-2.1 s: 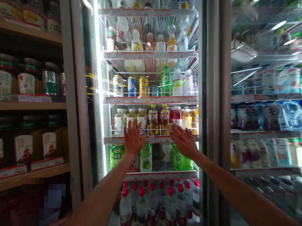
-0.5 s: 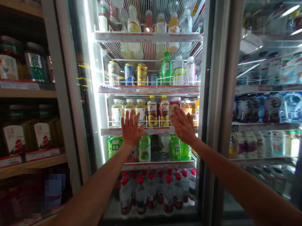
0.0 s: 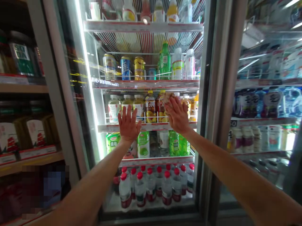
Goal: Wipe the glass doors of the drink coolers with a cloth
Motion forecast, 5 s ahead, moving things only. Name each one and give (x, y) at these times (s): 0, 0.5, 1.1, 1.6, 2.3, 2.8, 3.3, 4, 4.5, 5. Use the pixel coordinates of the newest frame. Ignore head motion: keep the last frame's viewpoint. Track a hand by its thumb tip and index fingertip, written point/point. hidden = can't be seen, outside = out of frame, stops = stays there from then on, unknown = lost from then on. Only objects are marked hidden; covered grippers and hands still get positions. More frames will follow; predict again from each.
small beige cloth: (169, 100) (163, 104) (163, 133) (164, 124) (176, 116) (151, 127) (153, 122) (150, 117) (164, 122) (164, 118)
left hand: (141, 121)/(137, 109) (141, 121)/(137, 109) (140, 121)/(137, 108) (140, 121)/(137, 109) (140, 121)/(137, 109) (140, 122)/(137, 110) (140, 122)/(137, 110) (156, 125)/(157, 116) (165, 134)/(170, 123) (166, 132)/(171, 121)
right hand: (167, 118)/(163, 108) (165, 122)/(160, 112) (171, 138)/(161, 133) (170, 132)/(162, 126) (178, 129)/(172, 120) (157, 137)/(149, 130) (156, 136)/(148, 126) (180, 118)/(181, 105) stops

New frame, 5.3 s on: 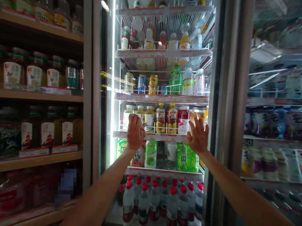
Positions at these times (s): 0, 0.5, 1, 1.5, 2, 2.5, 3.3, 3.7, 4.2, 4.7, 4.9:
small beige cloth: (136, 121) (139, 114) (152, 118) (135, 120) (128, 124) (115, 130) (151, 131) (140, 127) (155, 129) (169, 132) (134, 121)
left hand: (139, 128)/(140, 117) (147, 124)/(145, 110) (156, 131)/(158, 119) (145, 128)/(144, 118) (140, 133)/(139, 123) (128, 136)/(127, 127) (155, 143)/(158, 135) (147, 138)/(148, 128) (156, 141)/(161, 133) (167, 142)/(174, 135) (145, 130)/(144, 120)

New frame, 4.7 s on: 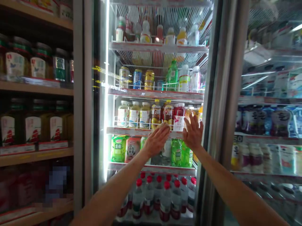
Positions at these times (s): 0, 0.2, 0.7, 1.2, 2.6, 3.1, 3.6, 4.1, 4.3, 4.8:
small beige cloth: (164, 127) (128, 116) (118, 125) (100, 135) (162, 127) (159, 118) (163, 119) (167, 133) (157, 121) (164, 122)
left hand: (162, 138)/(170, 131) (140, 125)/(139, 115) (129, 133)/(129, 123) (114, 139)/(106, 129) (164, 141)/(167, 130) (161, 130)/(165, 119) (164, 132)/(170, 123) (167, 146)/(174, 139) (164, 136)/(165, 126) (167, 136)/(171, 126)

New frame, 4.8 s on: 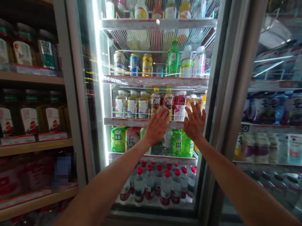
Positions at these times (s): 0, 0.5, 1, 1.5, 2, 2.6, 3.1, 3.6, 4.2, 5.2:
small beige cloth: (163, 111) (162, 135) (160, 151) (148, 137) (126, 133) (98, 134) (113, 130) (107, 124) (129, 122) (136, 119)
left hand: (166, 126)/(170, 115) (157, 145)/(165, 140) (153, 159)/(162, 155) (144, 148)/(152, 143) (130, 144)/(130, 134) (113, 139)/(105, 130) (124, 136)/(118, 126) (119, 129)/(113, 120) (138, 131)/(136, 121) (144, 127)/(141, 114)
right hand: (186, 118)/(185, 107) (185, 118)/(185, 107) (173, 135)/(168, 124) (170, 138)/(167, 129) stops

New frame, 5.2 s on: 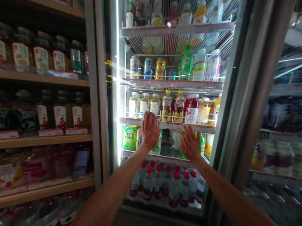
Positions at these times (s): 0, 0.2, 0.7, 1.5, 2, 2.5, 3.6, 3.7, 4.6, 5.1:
small beige cloth: (150, 119) (156, 121) (152, 120) (172, 118) (169, 128) (181, 130) (175, 126) (196, 122) (201, 117) (203, 110)
left hand: (157, 127)/(155, 115) (162, 130)/(159, 117) (147, 132)/(141, 119) (143, 127)/(136, 116) stops
right hand: (181, 139)/(178, 130) (179, 141)/(176, 130) (146, 136)/(143, 126) (173, 125)/(172, 116) (167, 139)/(163, 128) (178, 140)/(178, 129) (175, 135)/(172, 125) (188, 132)/(192, 121) (192, 127)/(195, 116) (197, 122)/(198, 110)

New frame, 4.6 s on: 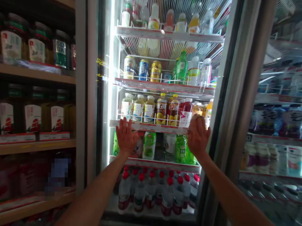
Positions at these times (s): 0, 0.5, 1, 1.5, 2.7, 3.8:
small beige cloth: (197, 121) (199, 114) (201, 105) (212, 93) (139, 76) (142, 133)
left hand: (137, 131)/(130, 120) (137, 131)/(130, 119) (136, 131)/(130, 120) (127, 116)/(121, 104) (115, 116)/(113, 107) (123, 119)/(123, 109)
right hand: (188, 131)/(191, 120) (192, 125)/(193, 114) (193, 116)/(195, 104) (201, 101)/(205, 89) (139, 89)/(133, 76) (152, 137)/(138, 136)

